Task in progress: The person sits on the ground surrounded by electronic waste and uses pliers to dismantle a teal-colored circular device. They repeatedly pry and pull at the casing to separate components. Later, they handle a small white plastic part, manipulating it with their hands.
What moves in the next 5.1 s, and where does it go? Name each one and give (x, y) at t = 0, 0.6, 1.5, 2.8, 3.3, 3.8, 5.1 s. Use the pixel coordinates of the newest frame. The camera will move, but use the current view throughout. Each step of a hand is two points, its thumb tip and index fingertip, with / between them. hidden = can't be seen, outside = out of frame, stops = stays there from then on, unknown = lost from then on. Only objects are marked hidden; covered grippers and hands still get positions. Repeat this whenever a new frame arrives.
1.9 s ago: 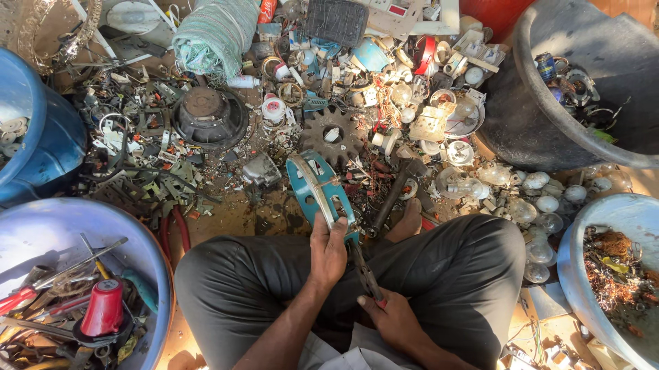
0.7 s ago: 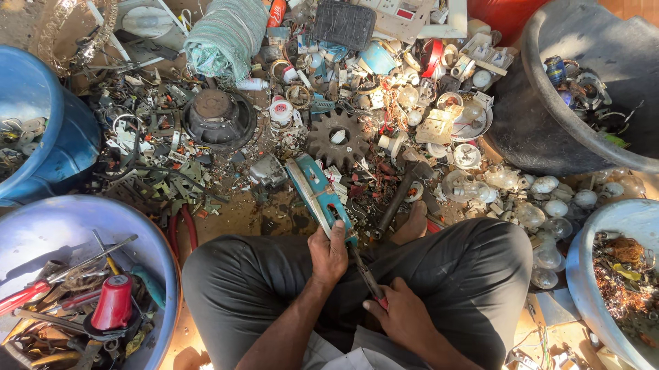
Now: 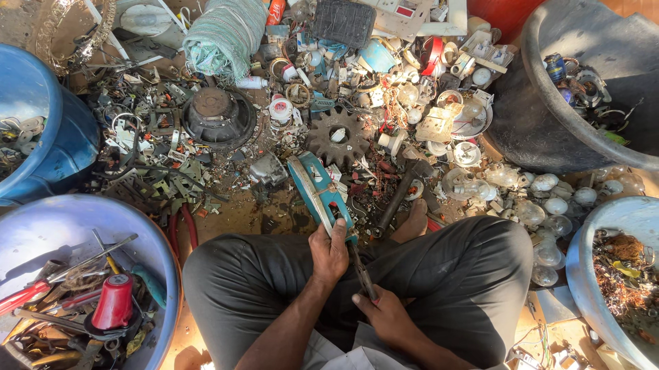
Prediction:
teal tambourine ring: (321, 195) (307, 191) (315, 190) (311, 191) (312, 191) (312, 194) (311, 211)
red-handled pliers: (366, 281) (361, 280) (357, 285) (358, 281) (358, 283) (359, 279) (379, 233)
left hand: (339, 221)/(344, 226) (303, 193)/(315, 203) (322, 197)/(334, 206) (318, 203)/(331, 211) (321, 203)/(333, 207) (347, 233)/(347, 221) (360, 238)/(361, 234)
right hand: (355, 296)/(362, 305) (354, 302)/(370, 307) (353, 297)/(349, 301) (353, 295)/(353, 297) (357, 293)/(350, 295) (354, 294)/(349, 293) (372, 259)/(372, 229)

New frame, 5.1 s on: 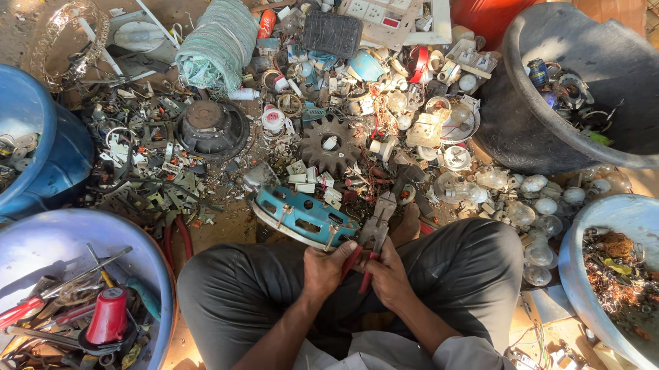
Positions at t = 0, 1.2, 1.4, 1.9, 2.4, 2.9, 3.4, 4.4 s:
teal tambourine ring: (305, 218) (302, 224) (300, 236) (294, 243) (294, 243) (294, 243) (285, 224) (319, 196)
red-handled pliers: (372, 238) (379, 246) (368, 258) (333, 287) (351, 270) (361, 260) (380, 274) (371, 283)
small metal jingle disc: hidden (360, 248) (350, 267) (317, 303) outside hidden hidden hidden
left hand: (353, 243)/(353, 240) (332, 243)/(334, 262) (323, 266)/(323, 267) (315, 304)/(318, 300) (30, 162)/(58, 157) (303, 301)/(291, 289) (284, 239)/(289, 227) (332, 193)/(325, 183)
right hand: (365, 264)/(365, 235) (364, 256)/(371, 248) (355, 273)/(358, 262) (322, 306)/(324, 289) (340, 278)/(343, 274) (369, 265)/(358, 266) (377, 292)/(372, 284) (380, 322)/(376, 309)

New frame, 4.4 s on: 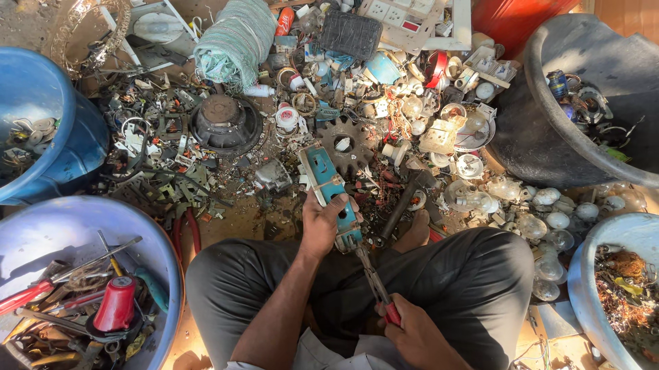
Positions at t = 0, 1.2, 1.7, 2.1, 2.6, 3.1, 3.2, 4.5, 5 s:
teal tambourine ring: (331, 197) (333, 195) (330, 196) (333, 194) (332, 194) (331, 195) (334, 195) (327, 230) (308, 250)
red-handled pliers: (378, 288) (376, 278) (376, 278) (375, 287) (378, 281) (375, 274) (374, 276) (390, 279) (381, 277)
left hand: (344, 195)/(338, 185) (354, 199)/(346, 186) (355, 197)/(349, 184) (358, 195)/(350, 182) (357, 197)/(352, 186) (356, 199)/(353, 188) (357, 201)/(354, 191) (333, 255)/(334, 244) (294, 325)/(300, 326)
right hand: (386, 327)/(383, 314) (367, 298)/(376, 306) (374, 303)/(381, 294) (373, 312)/(380, 298) (374, 305)/(380, 290) (371, 298)/(375, 287) (369, 295)/(375, 291) (378, 287)/(377, 284) (370, 287)/(368, 280)

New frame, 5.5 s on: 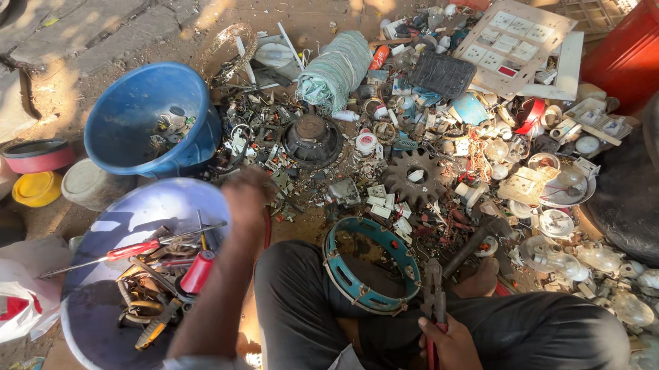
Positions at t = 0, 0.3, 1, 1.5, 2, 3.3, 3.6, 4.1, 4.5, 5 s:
teal tambourine ring: (372, 265) (372, 265) (428, 232) (423, 247) (418, 222) (421, 230) (426, 228) (424, 227) (421, 226) (413, 220)
red-handled pliers: (433, 306) (443, 308) (488, 291) (463, 274) (472, 280) (443, 328) (440, 327) (438, 322) (436, 318) (430, 323)
left hand: (252, 174)/(262, 176) (408, 309)/(406, 281) (410, 260)/(403, 249) (411, 222)/(426, 229) (405, 209)/(439, 214) (437, 251)/(462, 258) (441, 259)/(462, 266) (437, 258)/(459, 265) (431, 253)/(454, 260) (422, 236)/(448, 240)
right hand: (421, 314)/(421, 315) (433, 310)/(428, 310) (487, 287)/(468, 274) (454, 284)/(443, 278) (462, 285)/(456, 280) (430, 330)/(428, 335) (427, 328)/(427, 343) (425, 327)/(427, 349) (421, 330)/(438, 351) (421, 344)/(423, 331)

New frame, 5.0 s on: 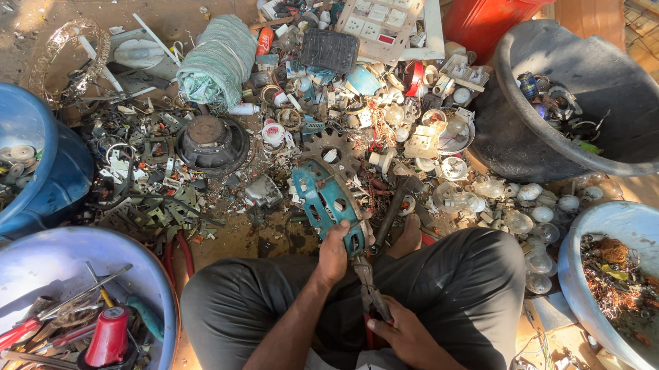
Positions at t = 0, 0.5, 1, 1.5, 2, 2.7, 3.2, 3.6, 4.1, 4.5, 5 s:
teal tambourine ring: (332, 205) (334, 205) (340, 205) (339, 210) (339, 209) (344, 215) (358, 209) (353, 213) (347, 211) (351, 195) (256, 153)
red-handled pliers: (372, 296) (378, 288) (384, 291) (382, 296) (384, 289) (390, 292) (386, 275) (380, 270) (385, 279) (419, 280) (420, 262)
small metal jingle disc: hidden hidden hidden hidden hidden (338, 225) (102, 153) hidden hidden hidden hidden
left hand: (343, 219)/(368, 215) (354, 220)/(376, 215) (364, 228)/(381, 222) (367, 237)/(382, 231) (349, 230)/(359, 232) (332, 223)/(338, 220) (117, 172)/(118, 167) (316, 230)/(311, 226) (356, 271)/(351, 259) (359, 238)/(358, 234) (180, 166)/(195, 151)
right hand: (368, 319)/(368, 305) (373, 307)/(375, 293) (381, 312)/(381, 289) (370, 304)/(379, 317) (371, 297)/(383, 310) (380, 295)/(375, 296) (379, 295)/(369, 284) (372, 282)/(368, 279) (378, 282)/(370, 282) (411, 275)/(404, 268) (400, 258)/(399, 257)

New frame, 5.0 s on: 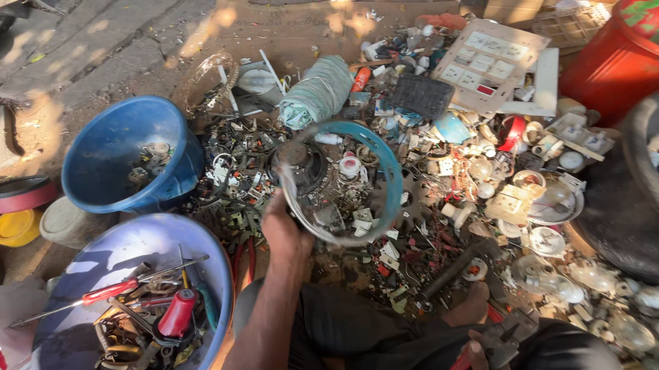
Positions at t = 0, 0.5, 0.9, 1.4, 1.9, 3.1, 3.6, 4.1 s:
teal tambourine ring: (341, 183) (231, 105) stops
red-handled pliers: (496, 341) (476, 344) (458, 347) (520, 239) (477, 263) (410, 262) (395, 267) (378, 272)
left hand: (275, 190)/(289, 179) (266, 196)/(272, 196) (348, 262)/(348, 258) (353, 263)/(351, 260) (358, 264)/(355, 261) (367, 271)/(364, 263) (367, 251)/(366, 243) (367, 253)/(367, 248)
right hand: (471, 329)/(471, 326) (460, 325)/(463, 324) (452, 341)/(449, 330) (508, 235)/(503, 232) (455, 262)/(454, 257) (414, 266)/(417, 270) (375, 281)/(371, 279) (377, 296)/(374, 286)

